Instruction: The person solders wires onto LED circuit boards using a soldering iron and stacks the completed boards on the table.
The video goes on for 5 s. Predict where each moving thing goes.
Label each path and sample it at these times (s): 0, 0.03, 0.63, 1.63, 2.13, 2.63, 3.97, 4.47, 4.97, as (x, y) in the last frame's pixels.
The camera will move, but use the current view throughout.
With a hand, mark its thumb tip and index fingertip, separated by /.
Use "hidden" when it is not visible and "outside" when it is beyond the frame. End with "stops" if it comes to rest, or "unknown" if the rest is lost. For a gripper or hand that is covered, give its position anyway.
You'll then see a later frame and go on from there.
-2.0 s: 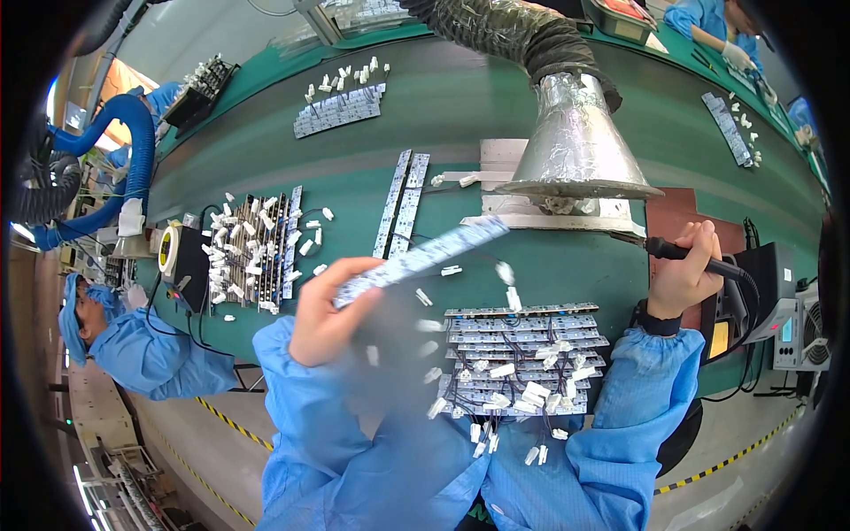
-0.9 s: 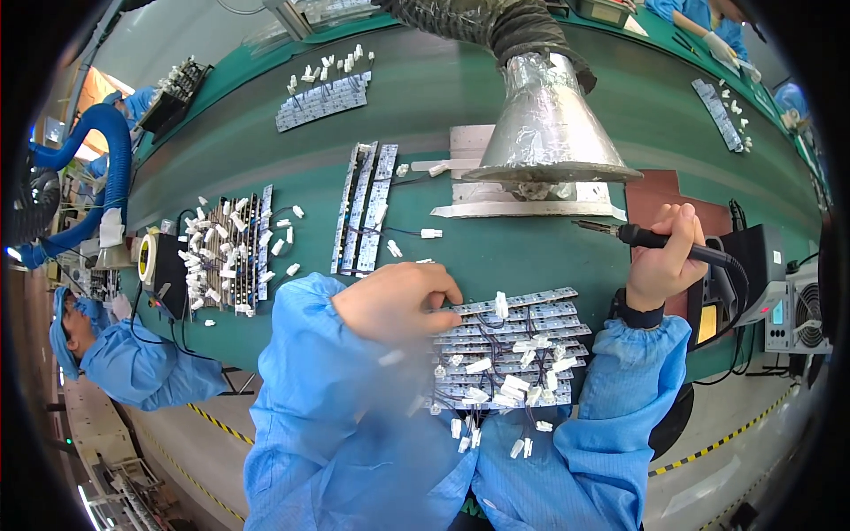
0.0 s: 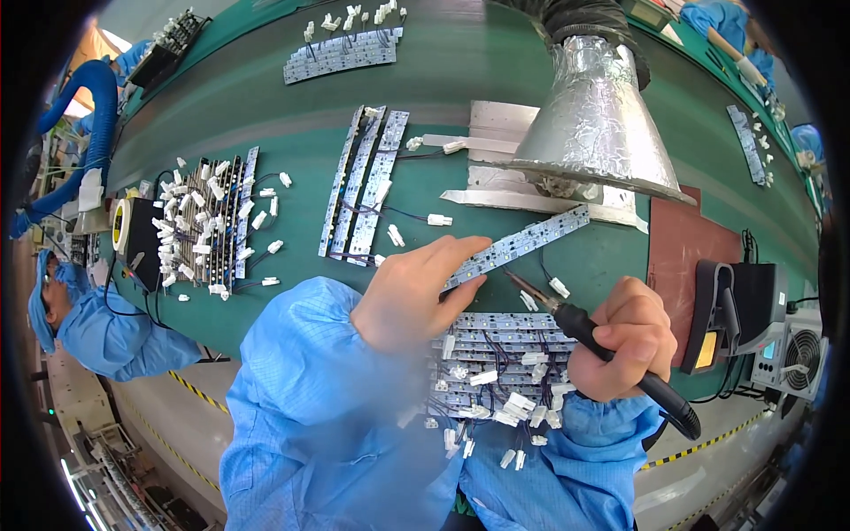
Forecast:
black soldering iron: (598, 340) (598, 340) (587, 332) (637, 289) (634, 287) (632, 286) (660, 262) (659, 261) (688, 258)
left hand: (478, 281)/(485, 243) (477, 281)/(486, 243) (477, 282)/(488, 244) (470, 281)/(483, 244) (471, 281)/(482, 244) (472, 281)/(484, 244) (461, 287)/(473, 250) stops
right hand: (638, 337)/(609, 333) (636, 336)/(607, 333) (615, 312)/(598, 323) (672, 260)/(639, 281) (673, 256)/(636, 279) (668, 254)/(635, 279) (689, 225)/(660, 248) (687, 224)/(659, 247) (718, 232)/(692, 255)

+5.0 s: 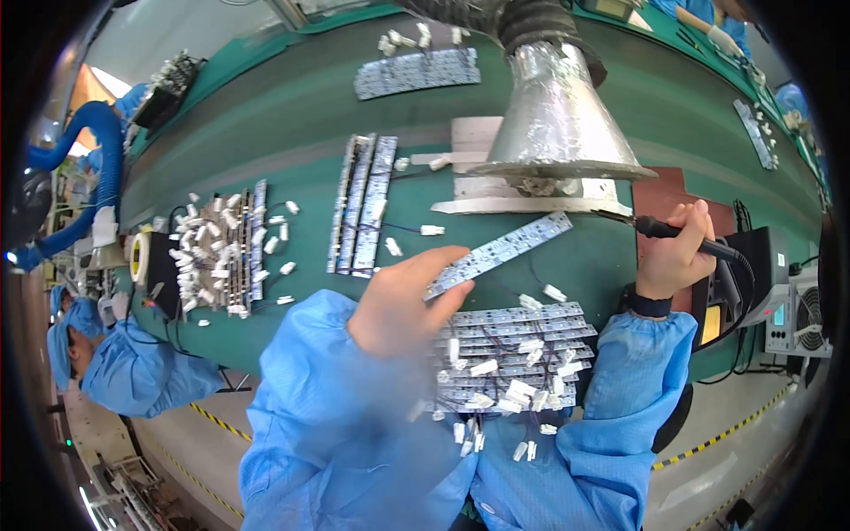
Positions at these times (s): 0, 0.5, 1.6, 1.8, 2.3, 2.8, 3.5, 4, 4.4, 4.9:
LED strip board with wires: (499, 251) (306, 209) (342, 200) stops
bunch of LED boards with white connectors: (417, 72) (417, 72) (417, 72) (417, 72) (417, 72) (481, 64) hidden hidden hidden hidden
left hand: (460, 287)/(458, 252) (294, 266)/(294, 247) (451, 329)/(454, 303) (453, 338)/(457, 310) (432, 97)/(428, 92) (453, 87)/(446, 85) (448, 73)/(444, 68) (434, 54)/(432, 47) (433, 43)/(431, 36) (431, 37)/(431, 28)

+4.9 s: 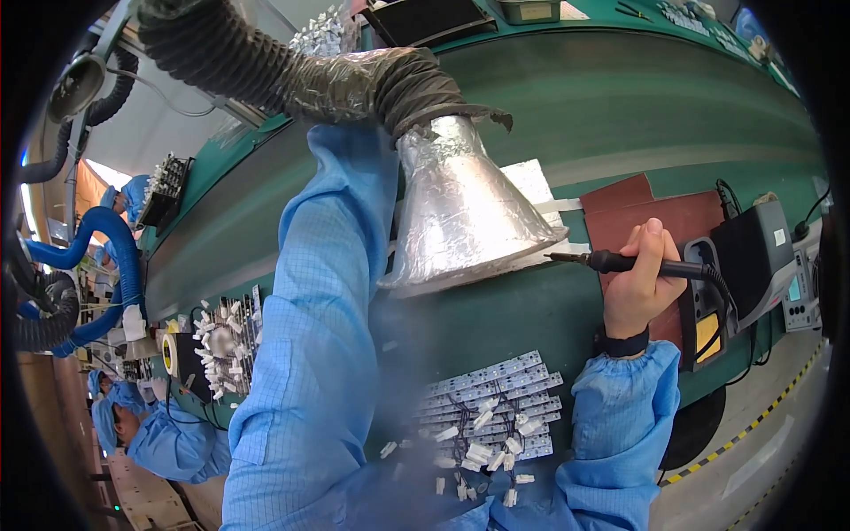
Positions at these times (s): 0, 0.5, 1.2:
bunch of LED boards with white connectors: hidden (267, 151) (425, 427)
left hand: (375, 106)/(374, 95) (264, 139)/(261, 140) (416, 400)/(404, 351)
right hand: (652, 219)/(631, 257) (666, 214)/(643, 242) (656, 210)/(631, 238)

